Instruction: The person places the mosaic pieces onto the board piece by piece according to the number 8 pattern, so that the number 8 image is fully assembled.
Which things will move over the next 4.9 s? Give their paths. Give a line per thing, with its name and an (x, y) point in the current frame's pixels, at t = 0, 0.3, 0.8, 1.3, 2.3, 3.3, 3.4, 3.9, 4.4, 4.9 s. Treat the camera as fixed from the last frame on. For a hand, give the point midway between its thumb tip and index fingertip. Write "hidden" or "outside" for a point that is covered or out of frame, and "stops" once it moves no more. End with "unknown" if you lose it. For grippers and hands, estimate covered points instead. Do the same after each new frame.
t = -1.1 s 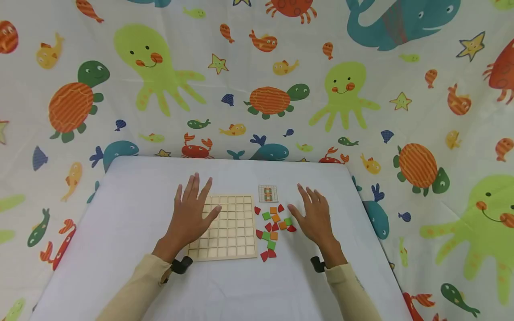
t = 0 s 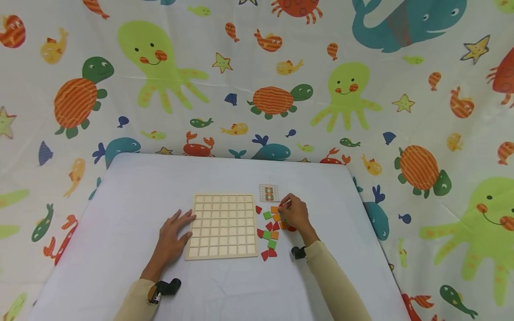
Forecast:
red quarter-circle mosaic piece: (282, 208) (272, 206) (238, 202) (217, 207) stops
orange square mosaic piece: (274, 210) (274, 210) (274, 210) (274, 210) (274, 210) (271, 210) (269, 209) (241, 208) (224, 208) (223, 206)
right hand: (275, 206) (266, 203) (234, 201) (212, 205) (234, 208) (268, 209) (266, 208) (237, 208) (220, 207) (221, 207)

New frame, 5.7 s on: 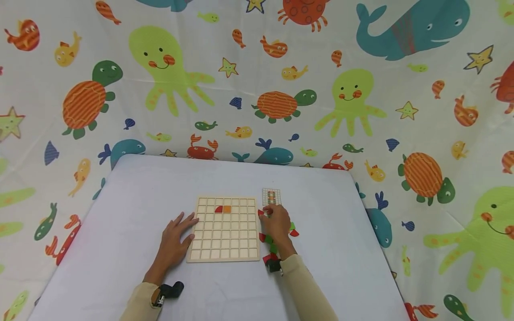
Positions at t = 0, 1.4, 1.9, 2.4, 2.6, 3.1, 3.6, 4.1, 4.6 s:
red quarter-circle mosaic piece: (260, 213) (235, 208) stops
green square mosaic piece: (267, 219) (267, 219) (267, 220) (267, 220) (267, 219) (261, 217) (240, 215) (221, 217) (218, 216)
right hand: (257, 213) (229, 210) (242, 211) (261, 220) (262, 221) (258, 217) (237, 215) (217, 217) (214, 216)

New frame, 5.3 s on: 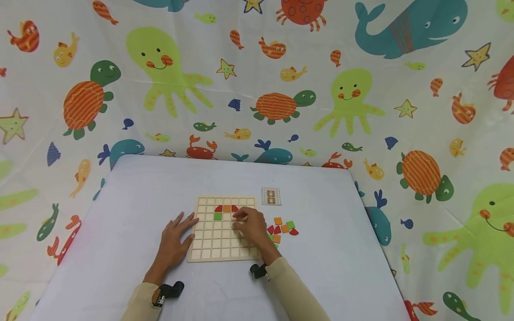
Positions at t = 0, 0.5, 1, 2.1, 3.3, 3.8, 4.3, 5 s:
green square mosaic piece: (290, 225) (290, 224) (291, 224) (283, 219) (234, 216) stops
right hand: (228, 222) (270, 222) (284, 223) (279, 217) (231, 214) (234, 216) (262, 216) (274, 221)

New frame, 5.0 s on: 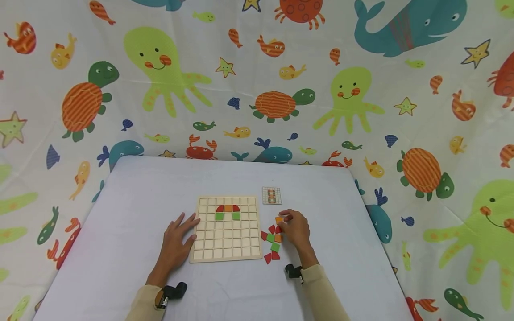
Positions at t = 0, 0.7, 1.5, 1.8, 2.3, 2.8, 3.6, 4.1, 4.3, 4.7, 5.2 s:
red quarter-circle mosaic piece: (272, 229) (273, 229) (275, 229) (275, 226) (242, 225) (221, 224) stops
right hand: (274, 220) (268, 231) (270, 233) (269, 231) (238, 225) (217, 224) (213, 225) (224, 223) (236, 222) (272, 221) (273, 221)

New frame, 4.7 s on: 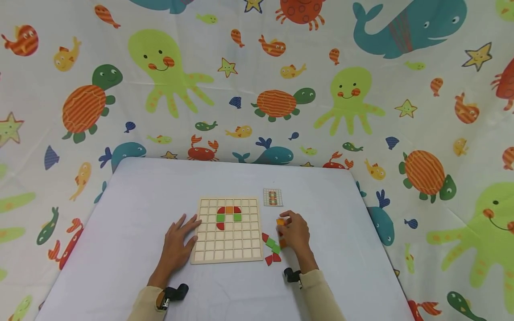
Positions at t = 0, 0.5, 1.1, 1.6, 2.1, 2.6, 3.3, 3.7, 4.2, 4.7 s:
orange square mosaic piece: (280, 222) (278, 222) (265, 221) (241, 224) (230, 223) stops
red quarter-circle mosaic piece: (280, 231) (280, 231) (280, 231) (280, 231) (280, 231) (280, 231) (280, 230) (280, 230) (275, 230) (267, 225)
right hand: (273, 222) (274, 223) (262, 222) (237, 224) (226, 224) (224, 225) (259, 224) (276, 229) (271, 232) (260, 227)

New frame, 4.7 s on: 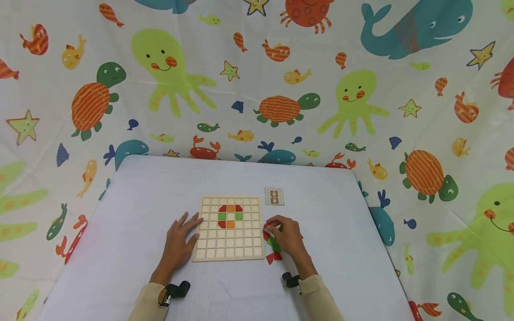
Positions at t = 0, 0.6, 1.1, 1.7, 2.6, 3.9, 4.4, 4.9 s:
red quarter-circle mosaic piece: (268, 224) (254, 220) (241, 224) stops
red quarter-circle mosaic piece: (266, 236) hidden hidden hidden (266, 235) (235, 234) (221, 235) (220, 234)
right hand: (262, 226) (248, 221) (234, 224) (232, 224) (262, 232) (230, 232) (217, 232) (217, 235)

